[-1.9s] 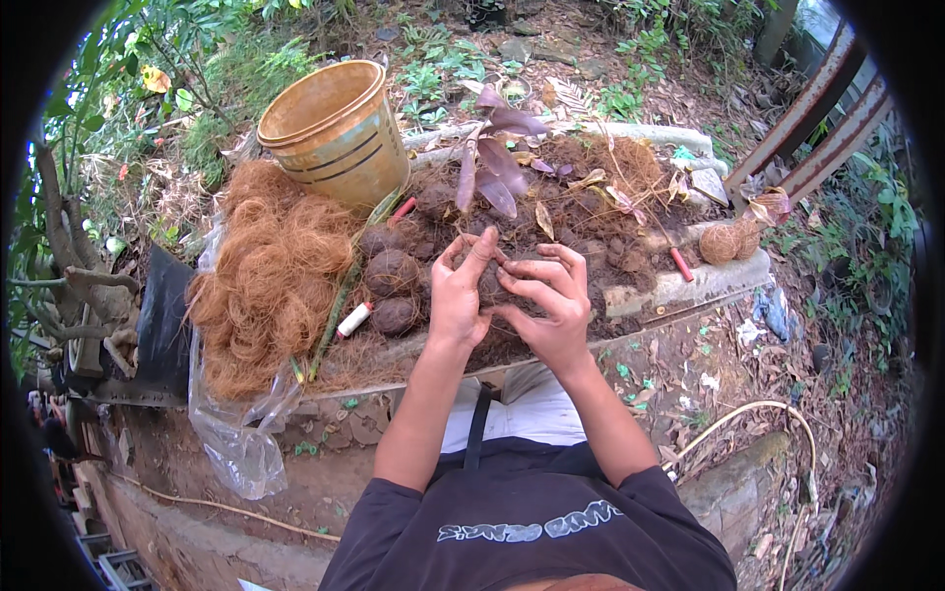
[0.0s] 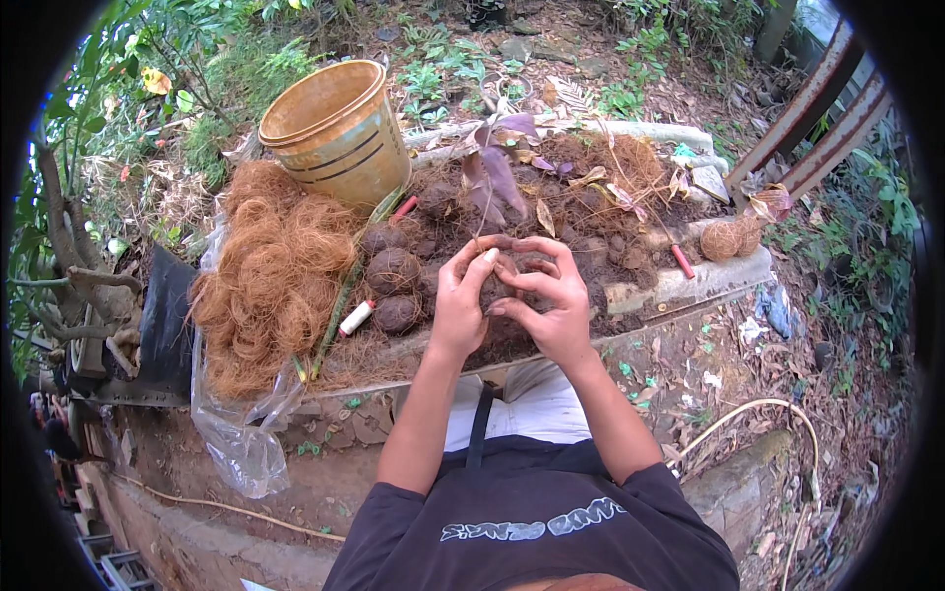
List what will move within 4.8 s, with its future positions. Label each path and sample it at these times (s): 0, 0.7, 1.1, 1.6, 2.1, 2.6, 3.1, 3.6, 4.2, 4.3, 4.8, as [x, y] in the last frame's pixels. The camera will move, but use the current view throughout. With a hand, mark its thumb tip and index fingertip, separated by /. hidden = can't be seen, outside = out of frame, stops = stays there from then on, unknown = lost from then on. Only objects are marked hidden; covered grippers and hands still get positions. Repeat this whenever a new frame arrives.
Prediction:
soil ball with purple-leaved plant: [495, 284] [498, 268] [479, 270] [476, 267] [480, 262] [481, 271] [480, 269] [456, 272] [484, 260] stops
small clump of dark soil: hidden hidden hidden hidden hidden hidden hidden [517, 264] [520, 248] [521, 249] [537, 247]
left hand: [488, 251]/[504, 244] [477, 227]/[503, 235] [438, 226]/[490, 237] [444, 230]/[477, 234] [445, 232]/[480, 234] [459, 233]/[485, 234] [462, 237]/[473, 237] [464, 240]/[475, 259] [529, 259]/[512, 233] [525, 255]/[509, 236] [519, 244]/[505, 236]
right hand: [493, 314]/[500, 274] [502, 304]/[509, 259] [494, 306]/[492, 289] [498, 290]/[498, 276] [494, 291]/[500, 271] [493, 305]/[491, 280] [490, 299]/[489, 286] [528, 289]/[530, 254] [529, 262]/[527, 234] [529, 264]/[526, 237] [528, 250]/[518, 239]

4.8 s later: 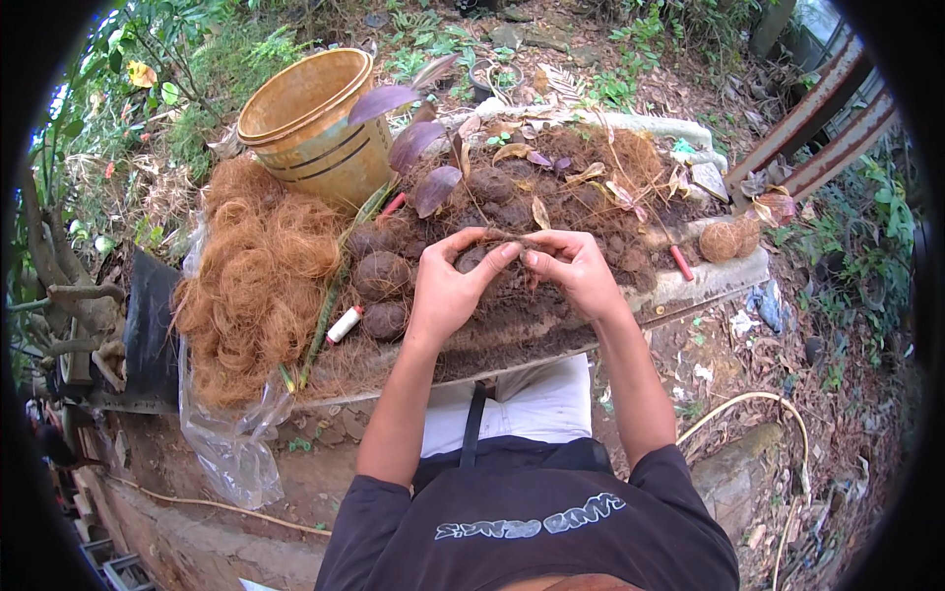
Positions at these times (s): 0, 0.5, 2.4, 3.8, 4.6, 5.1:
soil ball with purple-leaved plant: [475, 263] [472, 256] [486, 271] [498, 272] [488, 280] [487, 278]
left hand: [513, 253]/[498, 243] [499, 241]/[485, 236] [506, 253]/[485, 243] [478, 237]/[476, 229] [452, 227]/[500, 231] [455, 236]/[492, 240]
right hand: [522, 259]/[512, 246] [502, 267]/[502, 225] [511, 275]/[517, 247] [535, 250]/[534, 232] [527, 249]/[529, 227] [509, 280]/[510, 257]

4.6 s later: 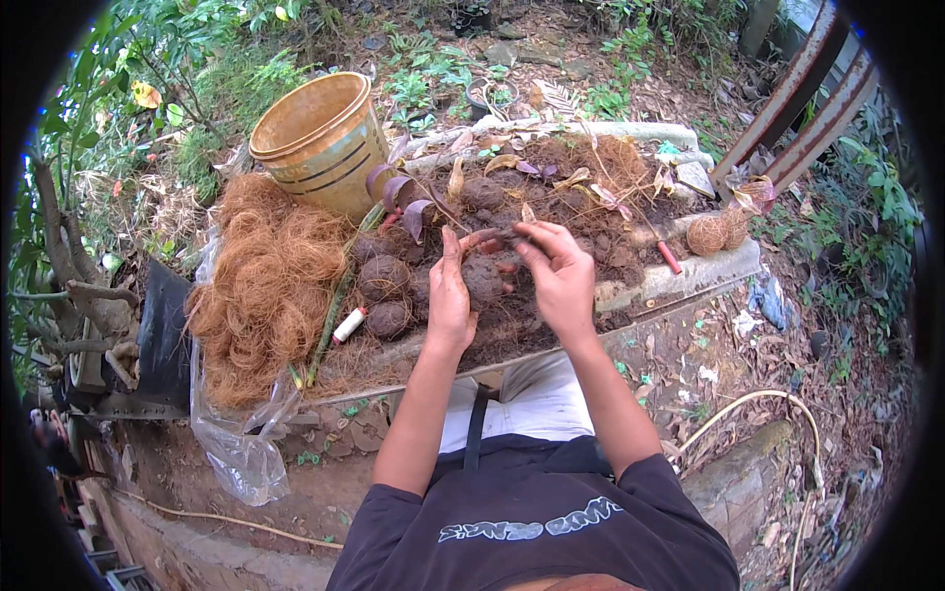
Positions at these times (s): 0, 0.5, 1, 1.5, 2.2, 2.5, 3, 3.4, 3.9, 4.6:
soil ball with purple-leaved plant: [481, 279] [481, 276] [490, 284] [493, 303] [490, 302] [492, 297] [487, 279] [479, 290] [482, 303] [486, 290]
left hand: [447, 230]/[492, 234] [449, 239]/[484, 242] [488, 252]/[501, 252] [481, 263]/[501, 258] [449, 270]/[501, 279] [451, 268]/[497, 269] [473, 249]/[489, 241] [467, 271]/[481, 262] [478, 289]/[485, 267] [467, 261]/[479, 255]
right hand: [517, 249]/[518, 229] [501, 278]/[501, 257] [504, 278]/[500, 248] [505, 274]/[486, 260] [486, 304]/[475, 262] [487, 298]/[484, 257] [488, 305]/[499, 257] [491, 292]/[490, 245] [485, 298]/[468, 264] [504, 286]/[499, 251]

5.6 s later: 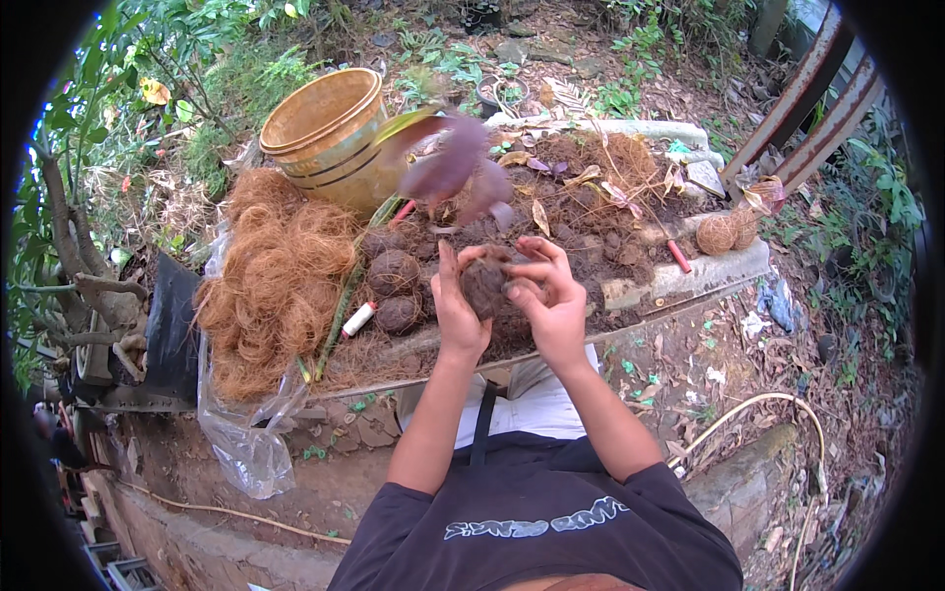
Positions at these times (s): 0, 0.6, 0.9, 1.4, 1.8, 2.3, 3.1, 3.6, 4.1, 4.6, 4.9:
soil ball with purple-leaved plant: [487, 287] [487, 302] [503, 304] [493, 284] [473, 285] [485, 285] [488, 298] [479, 287] [490, 279] [485, 289] [498, 282]
left hand: [432, 254]/[483, 252] [449, 257]/[505, 274] [468, 261]/[516, 275] [468, 253]/[474, 237] [445, 246]/[474, 253] [461, 249]/[477, 252] [502, 279]/[496, 280] [454, 247]/[480, 256] [450, 236]/[491, 249] [453, 243]/[493, 252] [474, 246]/[503, 241]
right hand: [500, 299]/[508, 255] [505, 318]/[487, 256] [505, 296]/[484, 246] [496, 295]/[500, 257] [512, 300]/[503, 275] [489, 305]/[496, 268] [510, 285]/[527, 268] [488, 320]/[490, 276] [493, 320]/[501, 266] [497, 320]/[510, 280] [500, 318]/[516, 270]

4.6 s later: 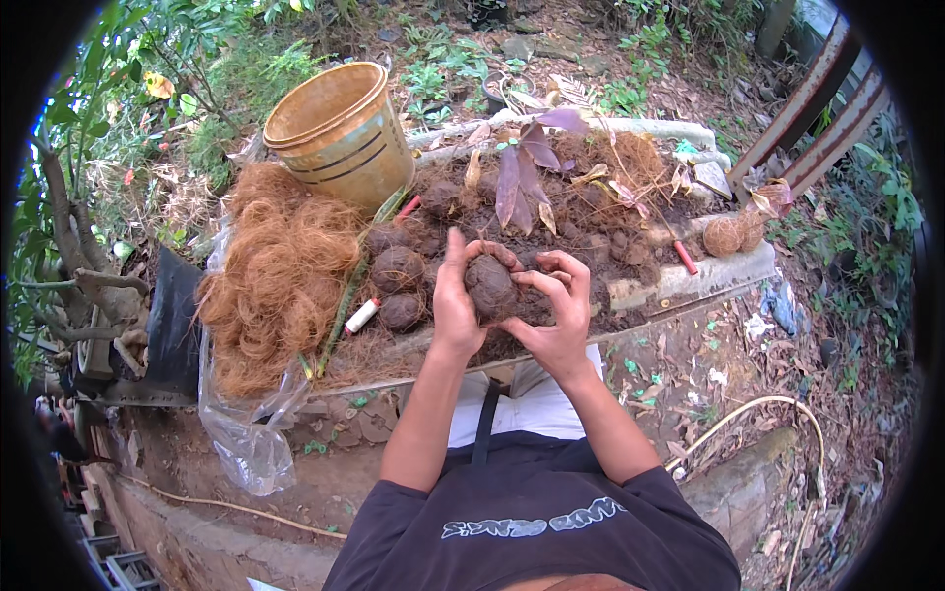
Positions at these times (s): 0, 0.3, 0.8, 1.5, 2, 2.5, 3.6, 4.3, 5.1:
soil ball with purple-leaved plant: [490, 287] [504, 280] [499, 280] [485, 285] [491, 284] [500, 270] [466, 269] [491, 286] [502, 282]
left hand: [458, 240]/[499, 250] [480, 244]/[509, 239] [483, 250]/[505, 244] [458, 250]/[497, 247] [468, 249]/[491, 254] [471, 243]/[495, 237] [440, 234]/[477, 217] [472, 248]/[499, 255] [482, 256]/[508, 243]
right hand: [501, 318]/[515, 278] [505, 316]/[522, 268] [506, 313]/[520, 265] [500, 314]/[497, 276] [495, 315]/[486, 277] [496, 304]/[503, 257] [547, 276]/[550, 247] [580, 249]/[579, 238] [561, 259]/[564, 230]

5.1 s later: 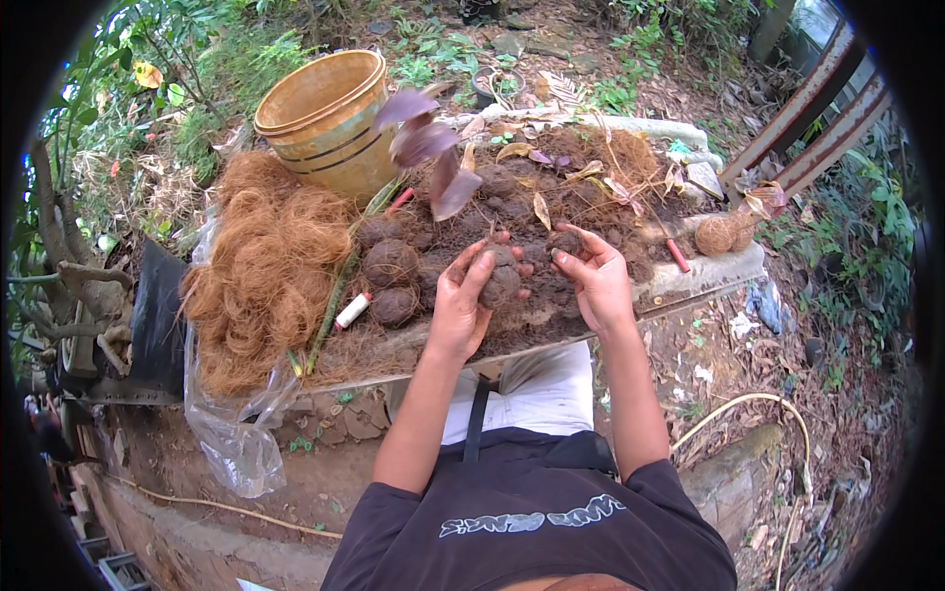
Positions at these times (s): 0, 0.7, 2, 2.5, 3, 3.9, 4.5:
soil ball with purple-leaved plant: [498, 278] [506, 280] [492, 282] [499, 298] [498, 292] [486, 283] [486, 290]
small clump of dark soil: [565, 244] [538, 249] hidden hidden hidden hidden hidden
left hand: [478, 250]/[503, 238] [477, 248]/[501, 238] [504, 266]/[504, 252] [499, 276]/[511, 263] [488, 268]/[499, 264] [457, 258]/[490, 247] [429, 252]/[492, 260]
right hand: [556, 255]/[559, 225] [539, 255]/[536, 227] [510, 295]/[509, 274] [507, 295]/[495, 250] [514, 291]/[499, 245] [495, 307]/[513, 249] [502, 281]/[514, 225]

